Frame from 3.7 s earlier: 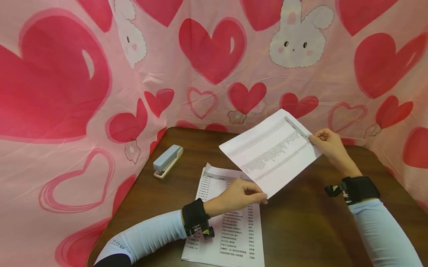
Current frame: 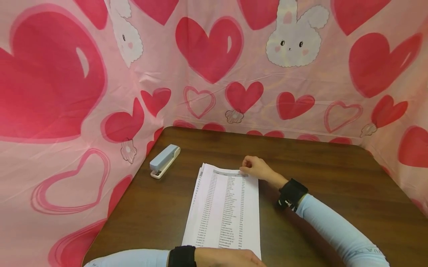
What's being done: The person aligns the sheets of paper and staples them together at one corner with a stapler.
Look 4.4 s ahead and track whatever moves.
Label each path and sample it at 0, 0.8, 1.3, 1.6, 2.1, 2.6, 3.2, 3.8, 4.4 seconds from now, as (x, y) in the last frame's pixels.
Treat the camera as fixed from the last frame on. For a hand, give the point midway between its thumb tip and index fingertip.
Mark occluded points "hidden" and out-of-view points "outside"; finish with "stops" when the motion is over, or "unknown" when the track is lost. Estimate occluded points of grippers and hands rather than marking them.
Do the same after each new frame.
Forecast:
stack of printed papers: (221, 214) (221, 214) (221, 214) (221, 214) (221, 215) (227, 217) (229, 221) (228, 199) (245, 177)
left hand: outside (220, 177) (202, 163) (197, 164) (203, 170) (204, 173) (206, 173) (206, 151) (209, 135)
right hand: (239, 170) (252, 172) (253, 175) (252, 176) (248, 177) (249, 179) (249, 179) (251, 170) (269, 144)

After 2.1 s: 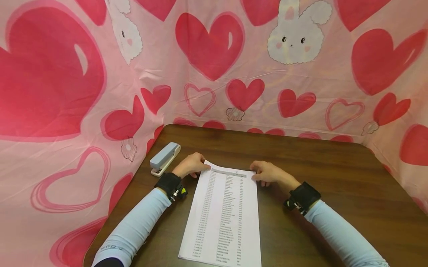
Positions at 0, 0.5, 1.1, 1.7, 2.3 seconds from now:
stack of printed papers: (223, 214) (227, 216) (230, 218) (231, 196) (242, 168)
left hand: (204, 168) (205, 171) (206, 171) (207, 149) (210, 133)
right hand: (249, 175) (250, 177) (249, 177) (252, 168) (270, 142)

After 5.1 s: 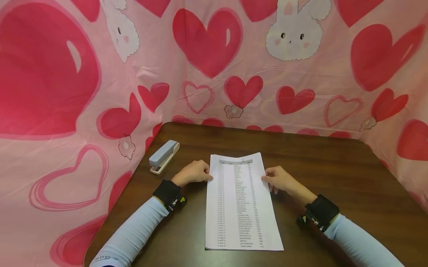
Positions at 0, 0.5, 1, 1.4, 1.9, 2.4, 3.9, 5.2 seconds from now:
stack of printed papers: (241, 200) (241, 204) (241, 205) (241, 205) (241, 205) (241, 205) (229, 210) (236, 217)
light blue stapler: (164, 156) (164, 156) (167, 158) (166, 156) (166, 158) (174, 160) (182, 160) (198, 165)
left hand: (206, 180) (205, 182) (172, 146) (161, 147) (160, 153) (170, 158) (180, 159) (198, 165)
right hand: (259, 180) (261, 185) (262, 173) (247, 163) (239, 163) (227, 161) (213, 166) (213, 167)

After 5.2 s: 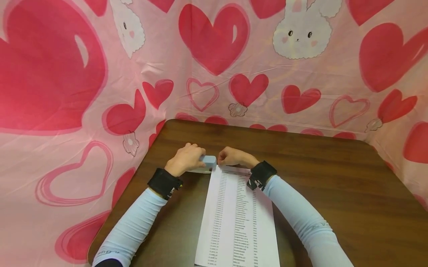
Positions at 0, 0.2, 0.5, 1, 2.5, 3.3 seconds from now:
left hand: (201, 164) (203, 164) (205, 154) (206, 160) stops

